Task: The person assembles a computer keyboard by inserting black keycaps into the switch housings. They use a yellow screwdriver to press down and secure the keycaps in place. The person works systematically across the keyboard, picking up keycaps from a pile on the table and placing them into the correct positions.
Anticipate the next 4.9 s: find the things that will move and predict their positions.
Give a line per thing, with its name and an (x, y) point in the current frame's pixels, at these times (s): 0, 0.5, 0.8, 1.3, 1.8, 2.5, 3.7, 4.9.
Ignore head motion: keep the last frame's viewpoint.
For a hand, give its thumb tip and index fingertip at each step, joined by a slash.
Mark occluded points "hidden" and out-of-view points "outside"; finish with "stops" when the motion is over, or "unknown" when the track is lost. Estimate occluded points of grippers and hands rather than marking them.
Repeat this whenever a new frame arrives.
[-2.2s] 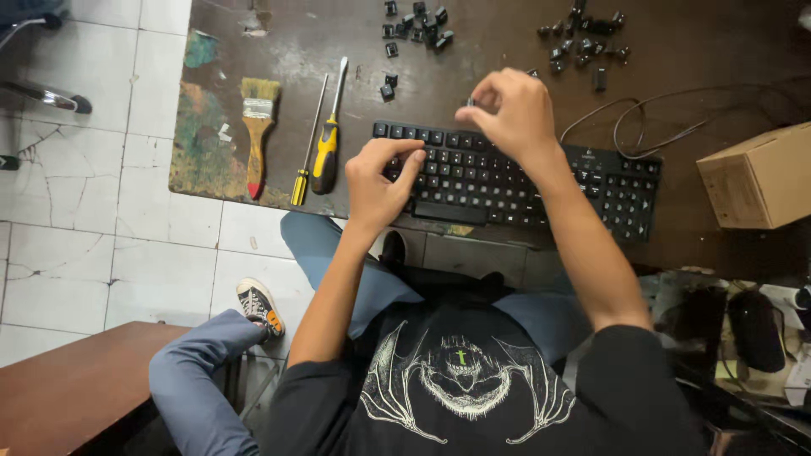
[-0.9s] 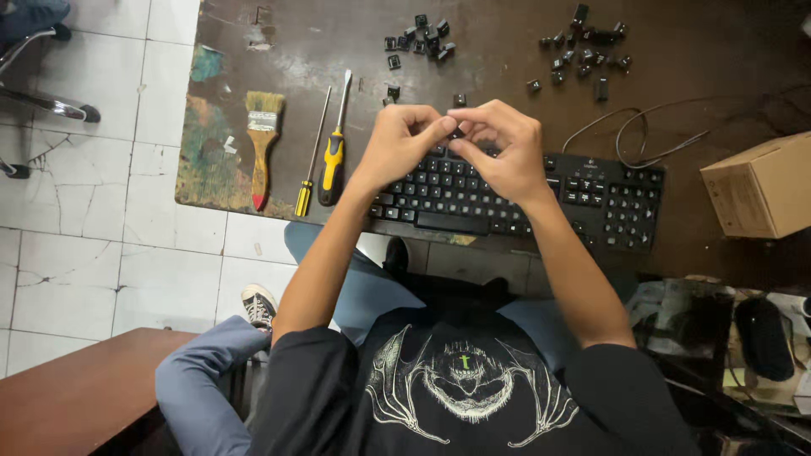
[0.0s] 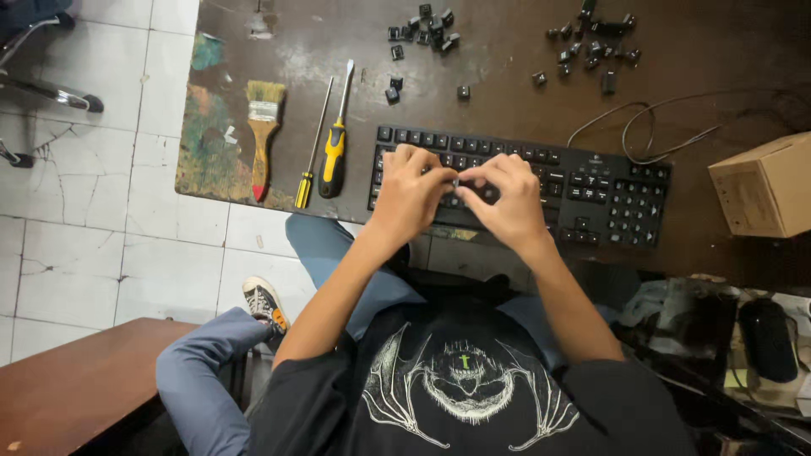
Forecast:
black keycap: hidden hidden hidden hidden hidden hidden (448, 41) (469, 157)
left hand: (450, 183)/(452, 178) (450, 184)/(448, 187) (450, 183)/(449, 188) (449, 184)/(448, 189) (453, 187)/(450, 186) (454, 185)/(448, 191) (402, 204)/(404, 197) (471, 172)/(464, 154)
right hand: (458, 189)/(460, 178) (457, 189)/(458, 188) (456, 188)/(458, 190) (457, 192)/(456, 184) (459, 188)/(457, 183) (458, 188)/(458, 189) (451, 50)/(445, 34) (467, 162)/(489, 140)

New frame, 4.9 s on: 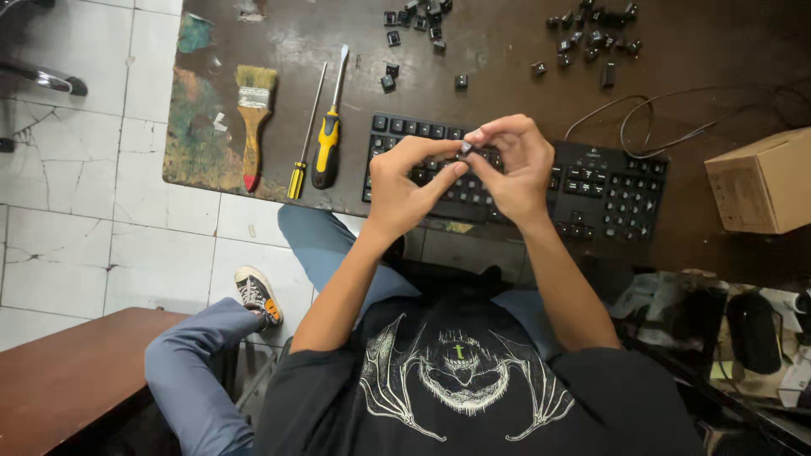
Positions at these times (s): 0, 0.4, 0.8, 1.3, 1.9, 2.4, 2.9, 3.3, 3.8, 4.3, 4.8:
black keycap: (465, 148) (438, 83) (429, 85) (419, 86) stops
black keycap: (438, 47) (438, 47) (432, 42) (422, 45) (462, 139) (463, 182) (463, 186) hidden hidden hidden hidden
black keycap: (393, 38) (393, 38) (393, 38) (393, 38) (393, 38) (393, 38) (393, 38) (393, 38) (393, 37) (408, 45) (473, 160)
left hand: (467, 164)/(460, 144) (441, 96)/(435, 83) (412, 91)/(417, 84) (409, 86)/(401, 72) (457, 148)/(460, 133) (454, 185)/(456, 179) (461, 187)/(457, 187) (414, 147)/(412, 140) (386, 55)/(395, 44) (411, 46)/(420, 39) (474, 173)/(476, 146)
right hand: (463, 153)/(486, 130) (464, 78)/(454, 63) (435, 37)/(439, 40) (422, 52)/(427, 40) (468, 143)/(464, 132) (468, 183)/(468, 177) (466, 188)/(467, 182) (467, 185)/(462, 186) (472, 184)/(465, 183) (488, 175)/(480, 169) (478, 163)/(484, 144)

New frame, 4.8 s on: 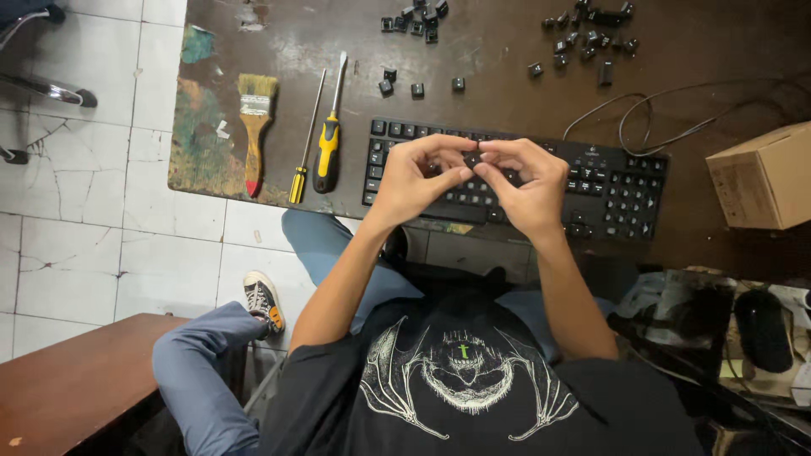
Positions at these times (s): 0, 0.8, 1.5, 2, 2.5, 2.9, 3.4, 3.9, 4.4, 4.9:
yellow and black flathead screwdriver: (329, 136) (329, 136) (329, 136) (329, 136) (329, 136) (329, 136) (329, 136) (331, 132) (424, 249) (442, 249)
black keycap: (471, 160) (476, 184) (479, 183) (489, 187) (482, 185) (475, 190) hidden hidden hidden hidden
left hand: (472, 172)/(474, 145) (467, 183)/(471, 182) (475, 181)/(469, 188) (479, 179)/(472, 184) (476, 176)/(472, 180) (464, 195)/(470, 180) (433, 190)/(432, 179) (342, 151)/(315, 131) (416, 269)/(420, 242) (442, 269)/(438, 244)
right hand: (477, 162)/(482, 144) (479, 185)/(480, 184) (480, 182)/(480, 189) (486, 187)/(489, 190) (483, 187)/(482, 182) (483, 187)/(483, 182) (481, 188)/(481, 184) (475, 184)/(472, 187) (488, 184)/(485, 185) (482, 179)/(479, 185)

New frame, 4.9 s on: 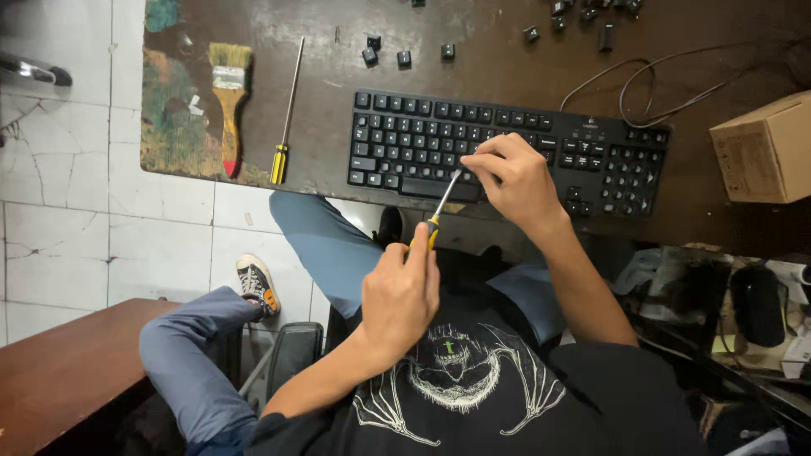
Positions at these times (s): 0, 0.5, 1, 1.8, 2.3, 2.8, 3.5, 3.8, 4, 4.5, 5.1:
yellow and black flathead screwdriver: (430, 233) (411, 250) (364, 216) (308, 127) (317, 106) stops
black keycap: hidden hidden hidden hidden hidden hidden hidden outside outside (480, 160) (484, 165)
left hand: (429, 253)/(425, 228) (411, 270)/(406, 242) (365, 233)/(357, 210) (316, 141)/(299, 123) (322, 124)/(306, 111) (312, 123)/(308, 114) (313, 124)/(311, 116) (315, 124)/(312, 115) (313, 122)/(311, 114) (334, 127)/(306, 113) (338, 130)/(305, 115)
right hand: (471, 158)/(468, 164) (467, 159)/(465, 159) (463, 158)/(460, 165) (475, 169)/(457, 166) outside outside outside outside outside (484, 166)/(483, 153) (484, 170)/(484, 162)

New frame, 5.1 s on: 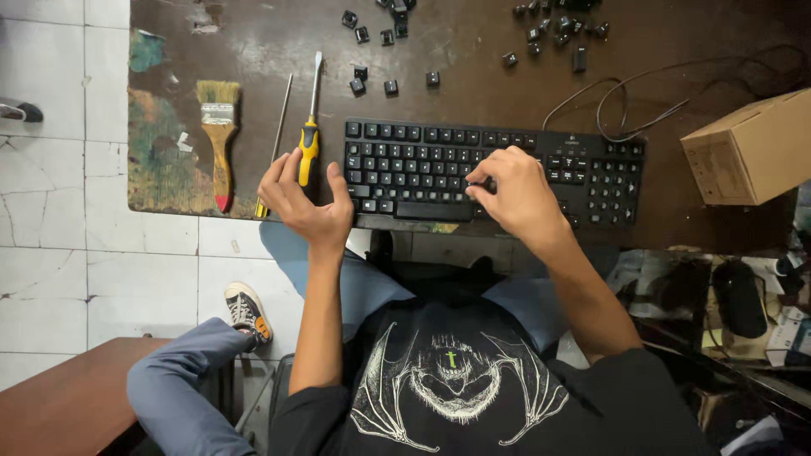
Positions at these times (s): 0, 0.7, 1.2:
left hand: (331, 163)/(298, 152) (335, 166)/(299, 154) (468, 186)/(469, 182)

